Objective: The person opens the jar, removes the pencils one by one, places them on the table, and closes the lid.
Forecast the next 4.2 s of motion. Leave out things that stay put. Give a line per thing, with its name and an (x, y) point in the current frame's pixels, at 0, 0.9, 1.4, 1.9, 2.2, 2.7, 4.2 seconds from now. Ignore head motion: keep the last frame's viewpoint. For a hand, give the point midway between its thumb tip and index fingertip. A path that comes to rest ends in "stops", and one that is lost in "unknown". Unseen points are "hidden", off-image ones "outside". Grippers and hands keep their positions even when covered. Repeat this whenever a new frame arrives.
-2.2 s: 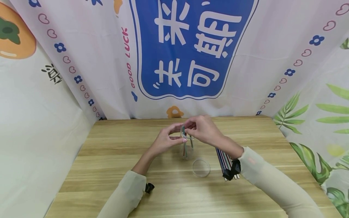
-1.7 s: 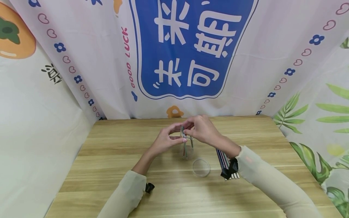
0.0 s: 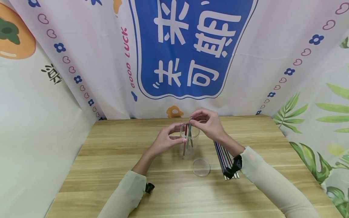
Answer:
teal striped pencil: (189, 134) (200, 120) (203, 116) (210, 115) (214, 113) (222, 119) (236, 149)
right hand: (186, 119) (204, 102) (214, 98) (223, 97) (227, 96) (230, 100) (227, 128)

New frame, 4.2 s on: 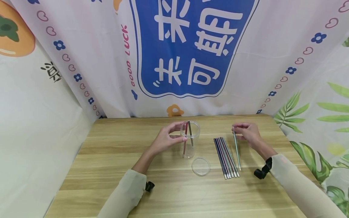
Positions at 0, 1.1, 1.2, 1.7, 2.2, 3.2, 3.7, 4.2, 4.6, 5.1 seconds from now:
teal striped pencil: (237, 148) (237, 157) (236, 157) stops
right hand: (228, 127) (223, 136) (223, 136) (221, 137) (221, 138) (220, 132) (214, 126) (207, 124) (201, 124) (193, 122)

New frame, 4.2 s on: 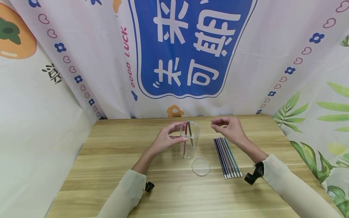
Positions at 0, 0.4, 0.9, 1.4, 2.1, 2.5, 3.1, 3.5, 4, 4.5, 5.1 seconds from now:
right hand: (206, 124) (200, 124) (192, 122) (187, 122) (183, 126) (181, 128) (179, 129) (179, 129) (180, 127) (184, 123) (194, 113)

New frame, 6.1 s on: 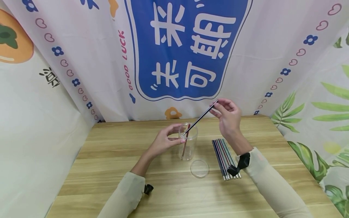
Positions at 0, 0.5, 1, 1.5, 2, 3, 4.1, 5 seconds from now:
dark blue striped pencil: (200, 119) (206, 114) (217, 115) (222, 124) (229, 138) (237, 153) (236, 156) (236, 157)
right hand: (211, 101) (221, 99) (228, 97) (227, 102) (224, 114) (225, 132) (222, 138) (221, 138)

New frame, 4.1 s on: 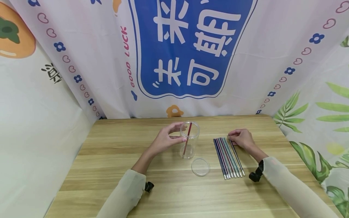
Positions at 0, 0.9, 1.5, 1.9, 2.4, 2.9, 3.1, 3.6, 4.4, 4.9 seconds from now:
right hand: (223, 137) (222, 137) (223, 137) (222, 133) (216, 131) (211, 130) (209, 130) (204, 126) (192, 125) (188, 125)

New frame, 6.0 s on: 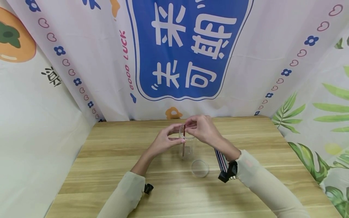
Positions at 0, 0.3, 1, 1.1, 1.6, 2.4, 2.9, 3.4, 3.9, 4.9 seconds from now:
red striped pencil: (184, 140) (183, 141) (182, 142) (182, 142) (181, 141) (183, 137) (188, 130) (192, 123) (198, 117) (215, 118)
right hand: (180, 127) (178, 128) (176, 130) (176, 130) (176, 130) (179, 125) (187, 117) (195, 108) (206, 99) (223, 96)

